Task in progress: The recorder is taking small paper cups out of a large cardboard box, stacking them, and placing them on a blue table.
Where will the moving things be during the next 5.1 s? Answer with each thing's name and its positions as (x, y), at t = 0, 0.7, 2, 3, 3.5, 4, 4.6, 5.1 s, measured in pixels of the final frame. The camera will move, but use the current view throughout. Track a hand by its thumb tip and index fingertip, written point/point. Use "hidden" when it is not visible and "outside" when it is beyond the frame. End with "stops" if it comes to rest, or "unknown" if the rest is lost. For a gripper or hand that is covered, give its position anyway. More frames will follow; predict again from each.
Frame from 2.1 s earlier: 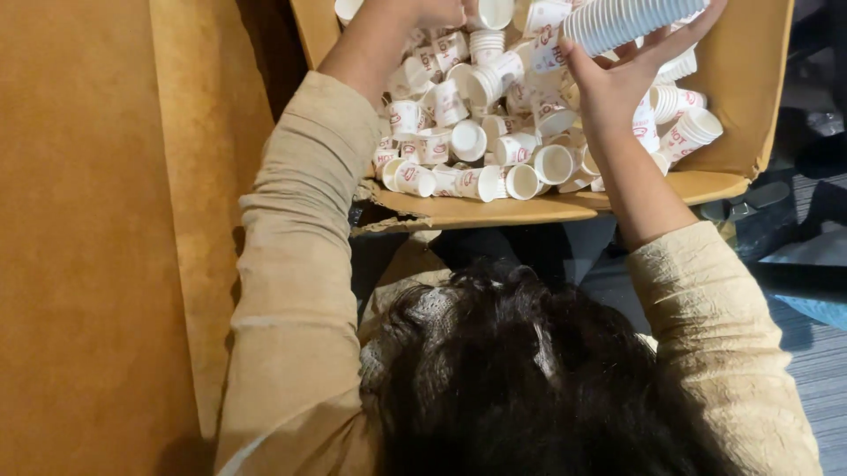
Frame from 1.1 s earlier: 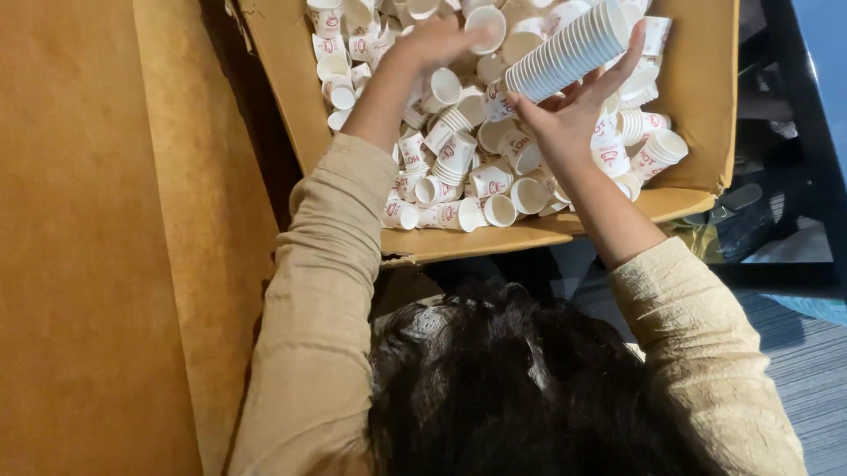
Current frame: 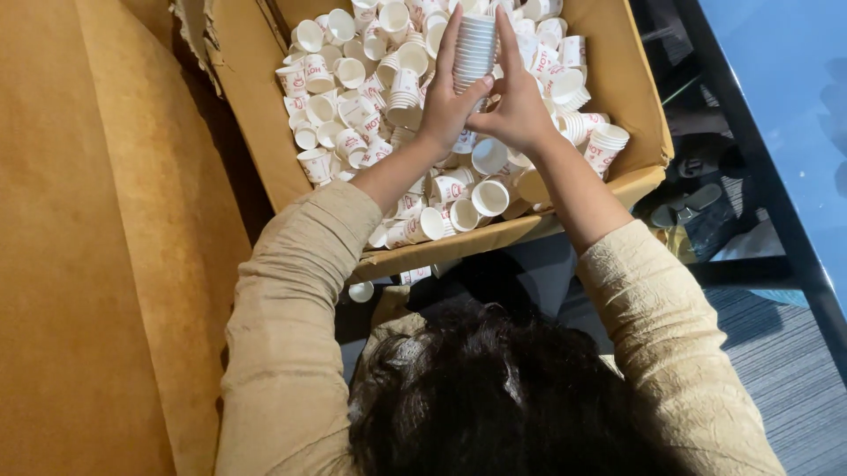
tall stack of paper cups: (472, 69) (569, 62) outside (528, 47) (346, 20) (509, 43) outside outside
bunch of clear plastic sleeves: hidden hidden outside (609, 157) (435, 114) (516, 128) (457, 92) (457, 92)
left hand: (487, 86)/(458, 12) (578, 84)/outside outside (565, 18)/(548, 21) (366, 26)/outside (520, 56)/outside outside outside
right hand: (466, 117)/(509, 8) (542, 130)/(641, 19) outside unknown

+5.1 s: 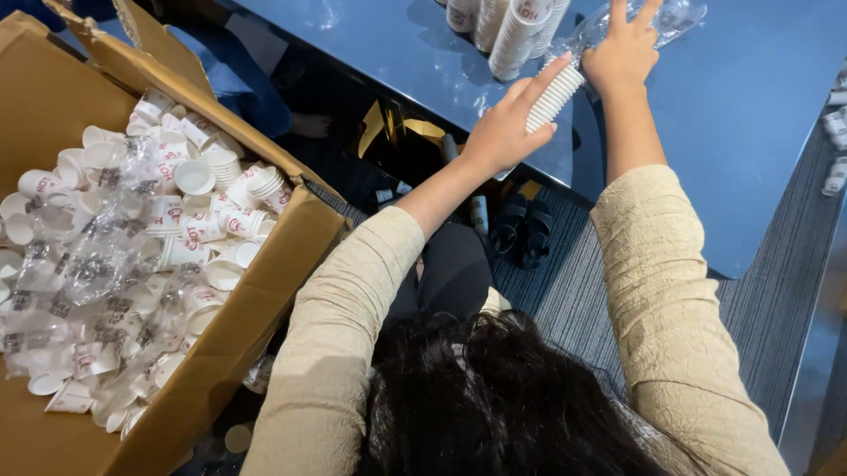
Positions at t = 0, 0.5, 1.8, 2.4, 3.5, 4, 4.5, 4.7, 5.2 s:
tall stack of paper cups: (547, 103) (268, 132) (144, 260) (180, 148) (76, 204) (105, 206) (118, 186) (96, 204) (83, 215)
crumpled clear plastic sleeve: (659, 21) (410, 80) (159, 252) stops
clear printed plastic sleeve: hidden hidden hidden hidden (91, 255) (83, 242) (93, 266) (96, 259) (64, 289)
left hand: (550, 131)/(561, 56) (287, 153)/(249, 109) (84, 272)/(89, 203) (61, 210)/(75, 194) (71, 292)/(68, 262) (85, 275)/(84, 274) (67, 261)/(96, 276) (61, 258)/(90, 273) (130, 298)/outside
right hand: (590, 54)/outside (372, 69)/(359, 60) (194, 304)/(116, 193) (184, 190)/(230, 87) (64, 239)/(140, 120) (103, 257)/(150, 146) (107, 226)/(172, 121) (99, 252)/(135, 158) (102, 261)/(116, 158)

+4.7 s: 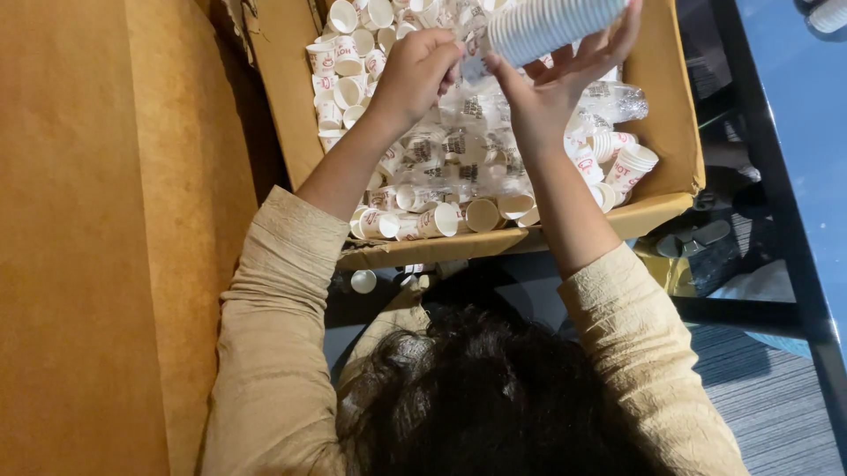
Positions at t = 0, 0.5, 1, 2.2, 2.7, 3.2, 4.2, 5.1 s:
tall stack of paper cups: (545, 29) (542, 31) (504, 41) (457, 94) (524, 70) (471, 112) (703, 98) outside
clear printed plastic sleeve: (470, 66) (462, 72) (473, 73) (449, 84) (515, 58) (463, 101) (640, 94) outside
left hand: (457, 45)/(453, 73) (466, 115)/outside (487, 91)/(476, 20) outside (507, 79)/(504, 34) (478, 103)/(474, 76) (581, 124)/(620, 47) outside
right hand: (491, 64)/(623, 19) (497, 74)/(630, 9) (533, 47)/(554, 27) (444, 131)/(470, 47) (554, 67)/(550, 7) (486, 101)/(479, 87) (727, 121)/(846, 86) outside

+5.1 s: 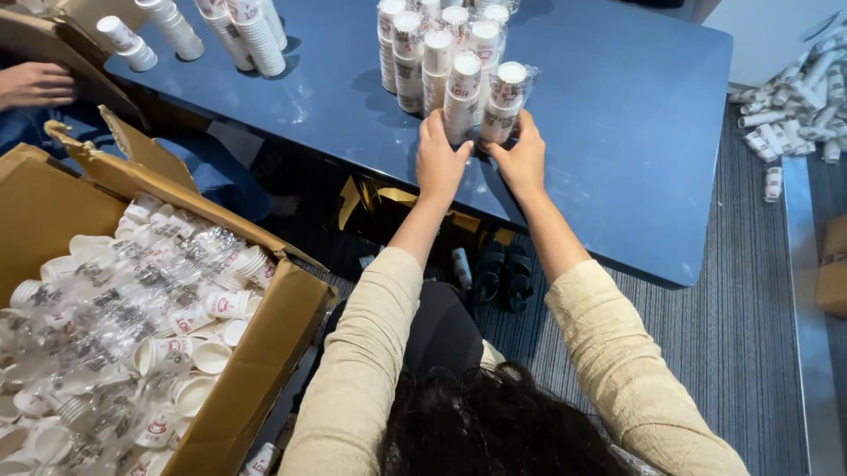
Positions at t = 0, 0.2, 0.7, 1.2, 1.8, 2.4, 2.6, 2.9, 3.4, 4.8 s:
tall stack of paper cups: (503, 106) (502, 109) (486, 125) stops
bunch of clear plastic sleeves: (93, 337) (93, 337) (93, 337) (93, 337) (93, 337) (95, 286) outside outside stops
stack of white paper cups: hidden hidden hidden hidden hidden hidden hidden (214, 294) (238, 289) (199, 294)
left hand: (471, 144)/(440, 109) (473, 145)/(443, 121) (455, 142)/(425, 116) (334, 151)/(302, 117) (115, 286)/(47, 260) (210, 288)/(199, 248) (142, 279)/(121, 249) (211, 293)/(195, 278) (246, 294)/(215, 267) (230, 314)/(178, 282)
right hand: (485, 142)/(512, 110) (485, 147)/(509, 114) (481, 147)/(542, 104) (341, 156)/(377, 113) (157, 264)/(122, 228) (246, 223)/(232, 216) (243, 215)/(230, 208) (265, 217)/(260, 201) (267, 234)/(254, 211) (239, 221)/(221, 219)

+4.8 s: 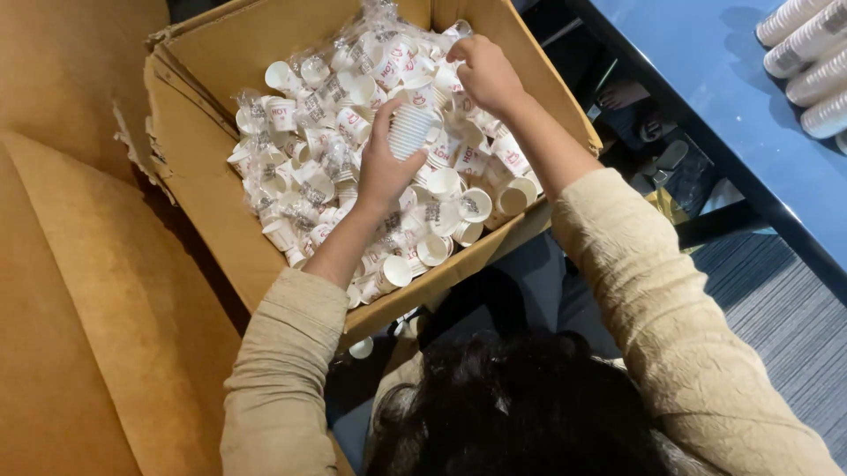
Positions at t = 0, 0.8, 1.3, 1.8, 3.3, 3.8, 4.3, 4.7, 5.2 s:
stack of white paper cups: (412, 123) (412, 122) (382, 132) (392, 141) (449, 70) (450, 64) (448, 89) (444, 89) (435, 99)
clear printed plastic sleeve: hidden hidden hidden hidden (279, 150) (286, 119) (262, 117) (304, 92) (321, 150)
left hand: (425, 156)/(402, 102) (428, 149)/(384, 84) (403, 150)/(370, 87) (407, 157)/(383, 92) (341, 113)/(343, 110) (336, 108)/(331, 107) (303, 87)/(307, 72) (263, 80)/(283, 77) (290, 93)/(290, 89)
right hand: (462, 69)/(446, 59) (436, 83)/(446, 85) (461, 116)/(456, 91) (469, 88)/(469, 75) (432, 103)/(499, 22) (436, 94)/(513, 16) (466, 101)/(443, 24) (455, 105)/(454, 23) (437, 131)/(455, 36)

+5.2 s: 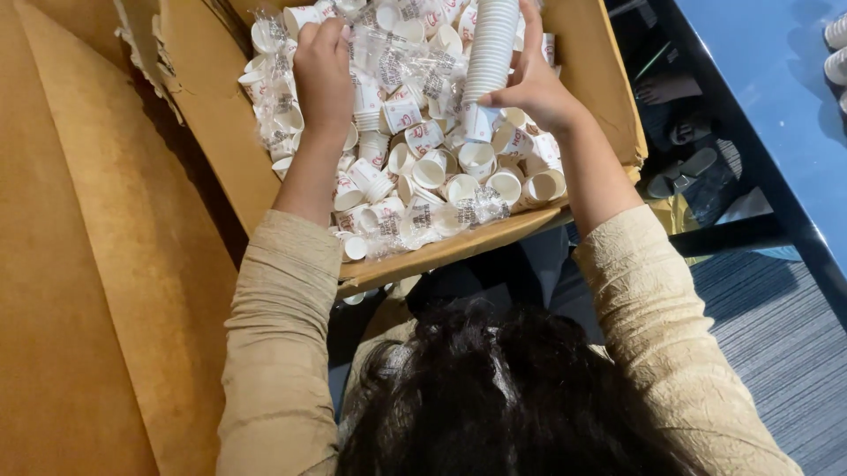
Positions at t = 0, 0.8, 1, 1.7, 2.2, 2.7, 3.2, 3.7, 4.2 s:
stack of white paper cups: (491, 63) (529, 36) (526, 35) (471, 46) (490, 35) (524, 4) (531, 5) (530, 9) (517, 16)
clear printed plastic sleeve: (404, 66) (404, 66) (389, 95) (387, 105) (396, 101) (382, 78) (379, 68) (436, 56) (428, 90)
left hand: (340, 31)/(341, 26) (310, 60)/(297, 43) (409, 94)/(383, 69) (435, 83)/(435, 76) (444, 78)/(441, 69) (418, 57)/(417, 59) (427, 60)/(420, 56) (426, 54)/(421, 41) (436, 120)/(417, 24)
right hand: (487, 99)/outside (509, 45)/outside (500, 53)/outside (469, 75)/outside (488, 58)/outside (479, 50)/outside (487, 47)/outside (495, 42)/outside (479, 63)/outside

